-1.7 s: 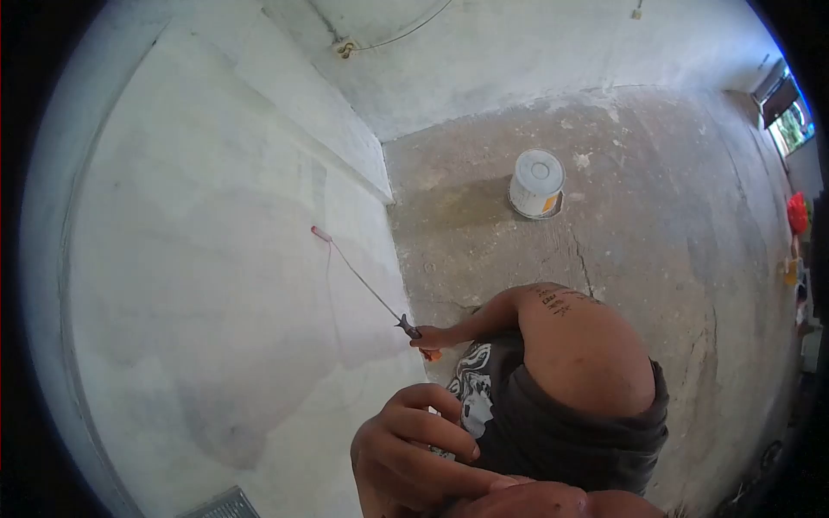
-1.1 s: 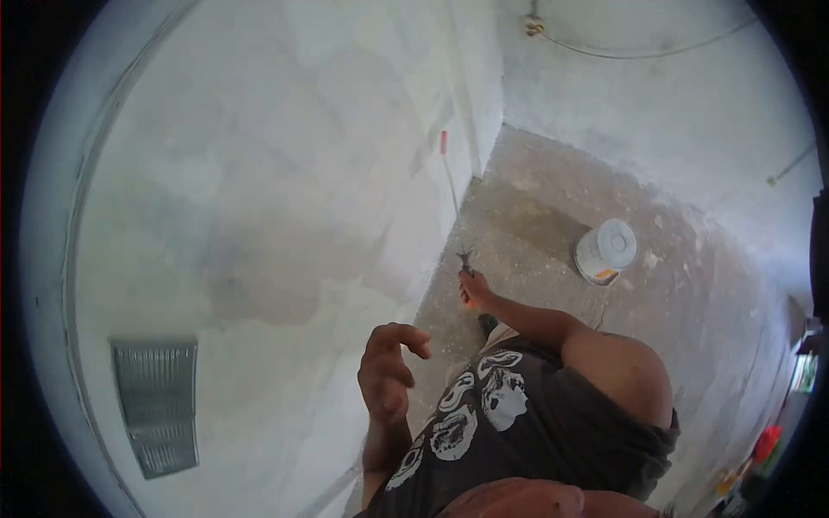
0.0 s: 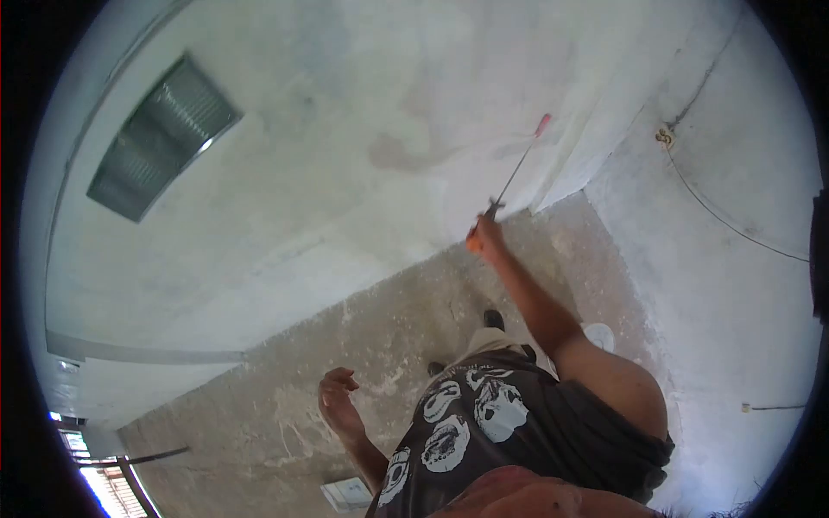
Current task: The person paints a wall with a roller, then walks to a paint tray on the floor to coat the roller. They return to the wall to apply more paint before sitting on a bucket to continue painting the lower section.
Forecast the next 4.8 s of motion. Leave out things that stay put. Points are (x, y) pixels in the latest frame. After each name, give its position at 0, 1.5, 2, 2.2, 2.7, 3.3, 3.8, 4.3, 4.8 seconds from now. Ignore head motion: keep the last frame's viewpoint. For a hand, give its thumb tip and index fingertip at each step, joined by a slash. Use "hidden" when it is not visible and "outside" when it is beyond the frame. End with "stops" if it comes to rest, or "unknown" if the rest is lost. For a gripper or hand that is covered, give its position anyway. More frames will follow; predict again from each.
long-handled mini paint roller with orange grip: (508, 184) (543, 182) (531, 189) (494, 207) (473, 215) (449, 231) (448, 223) (470, 219) (479, 218)
left hand: (328, 401)/(349, 394) (435, 259)/(438, 269) (366, 258)/(374, 264) (345, 257)/(355, 260) (309, 263)/(319, 263) (294, 285)/(305, 282) (285, 291)/(295, 290) (286, 282)/(300, 280) (293, 278)/(304, 277)
right hand: (478, 214)/(479, 221) (511, 228)/(510, 235) (504, 227)/(502, 235) (464, 253)/(462, 262) (439, 261)/(437, 270) (420, 282)/(417, 296) (412, 272)/(409, 285) (437, 266)/(438, 279) (453, 268)/(452, 278)

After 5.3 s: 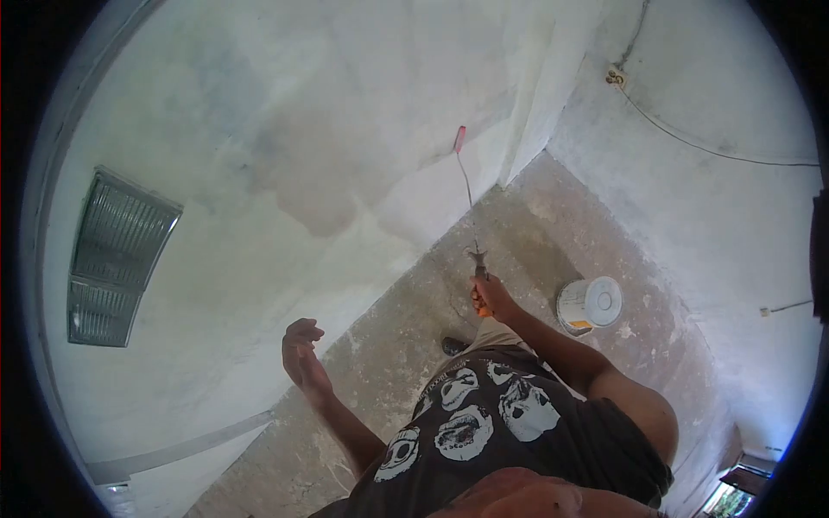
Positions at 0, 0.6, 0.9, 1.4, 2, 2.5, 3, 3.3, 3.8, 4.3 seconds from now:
long-handled mini paint roller with orange grip: (471, 220) (474, 201) (475, 207) (486, 197) (457, 216) (430, 255) (439, 258) (443, 270) (513, 249) (496, 238)
left hand: (299, 347)/(311, 344) (300, 372)/(311, 368) (301, 359)/(312, 354) (312, 343)/(322, 343) (314, 360)/(323, 359) (321, 365)/(328, 364) (335, 378)/(343, 377) (363, 395)/(371, 393) (505, 380)/(497, 380) (521, 449)/(515, 446)
right hand: (470, 280)/(473, 291) (463, 262)/(464, 272) (471, 271)/(473, 280) (478, 258)/(479, 267) (449, 286)/(452, 293) (433, 328)/(439, 341) (452, 333)/(457, 341) (468, 347)/(473, 351) (538, 310)/(540, 315) (507, 294)/(512, 298)

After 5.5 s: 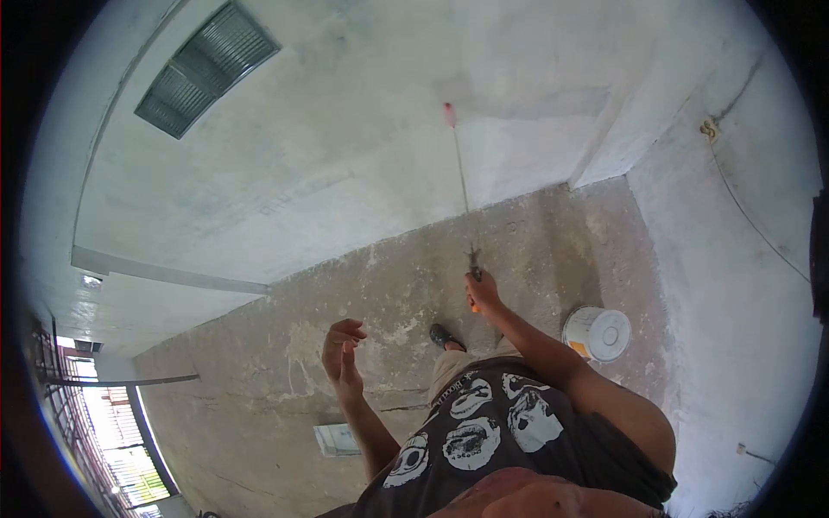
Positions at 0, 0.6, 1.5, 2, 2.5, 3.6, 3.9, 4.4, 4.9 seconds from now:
long-handled mini paint roller with orange grip: (465, 207) (432, 204) (451, 187) (542, 158) (567, 143) (578, 146) (574, 142) (577, 148) (575, 149)
left hand: (349, 342)/(356, 342) (269, 284)/(279, 289) (273, 265)/(283, 270) (359, 197)/(365, 207) (449, 139)/(449, 153) (461, 134)/(460, 150) (474, 128)/(470, 143) (471, 127)/(469, 141) (482, 122)/(480, 137)
right hand: (466, 275)/(469, 281) (414, 265)/(415, 273) (429, 235)/(432, 243) (527, 185)/(530, 192) (560, 164)/(562, 169) (562, 172)/(566, 178) (556, 167)/(558, 172) (562, 178)/(564, 183) (564, 180)/(566, 185)

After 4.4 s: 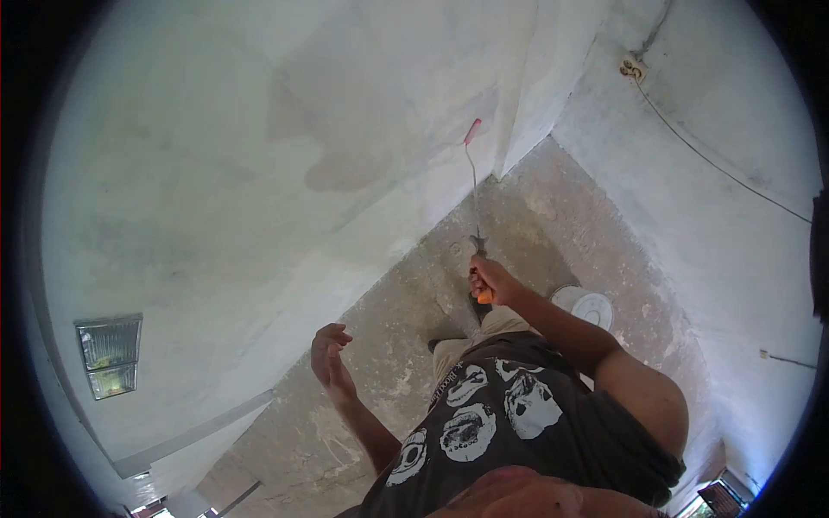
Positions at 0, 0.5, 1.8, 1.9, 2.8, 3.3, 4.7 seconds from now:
long-handled mini paint roller with orange grip: (477, 212) (475, 214) (462, 211) (453, 224) (463, 216) (472, 196) (475, 190)
right hand: (471, 261)/(475, 267) (474, 260)/(478, 266) (448, 253)/(451, 258) (444, 264)/(446, 272) (460, 255)/(465, 259) (469, 222)/(475, 224) (465, 218)/(471, 224)

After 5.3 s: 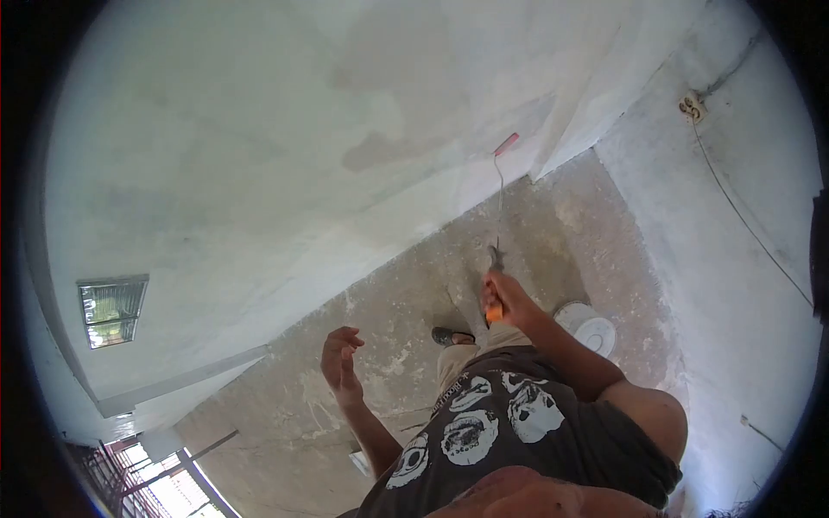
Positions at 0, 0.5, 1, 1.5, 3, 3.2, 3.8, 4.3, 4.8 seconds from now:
long-handled mini paint roller with orange grip: (499, 227) (468, 247) (381, 343) (308, 442) outside outside outside (336, 497) (326, 461)
left hand: (350, 347)/(355, 345) (350, 373)/(354, 370) (334, 471)/(338, 465) outside outside outside outside (287, 511)/(282, 511) (335, 508)/(336, 508)
right hand: (486, 269)/(491, 275) (445, 305)/(448, 312) (380, 399)/(385, 402) (363, 456)/(369, 451) outside outside (314, 517)/(311, 517) (318, 488)/(319, 487) (315, 450)/(316, 451)

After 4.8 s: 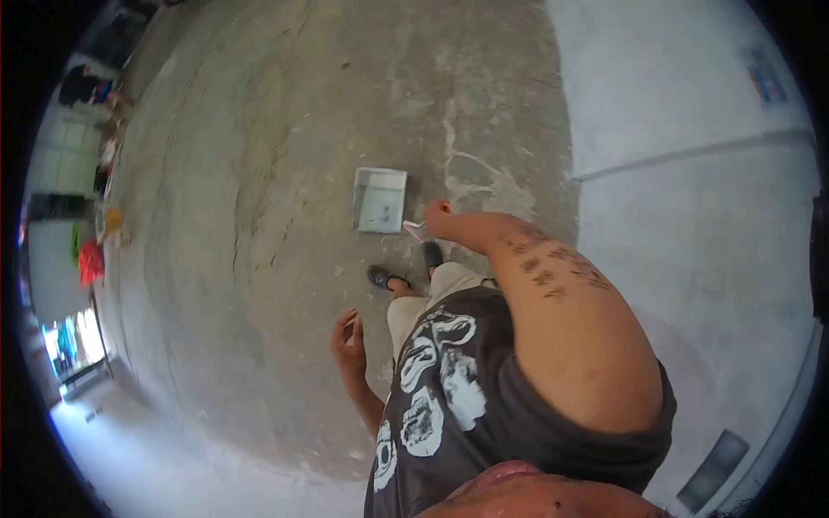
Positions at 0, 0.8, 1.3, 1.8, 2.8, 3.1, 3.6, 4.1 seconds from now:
long-handled mini paint roller with orange grip: (420, 225) (384, 178) (390, 203) (381, 208) (362, 234) (361, 224) (352, 238) (353, 245)
left hand: (360, 323)/(357, 315) (457, 299)/(460, 266) (391, 322)/(396, 321) (397, 335)/(404, 335) (389, 339)/(395, 337) stops
right hand: (450, 227)/(446, 224) (420, 183)/(416, 176) (412, 223)/(418, 223) (383, 228)/(390, 226) (359, 258)/(368, 255) (360, 250)/(367, 250) (351, 263)/(359, 258) (355, 274)/(362, 272)

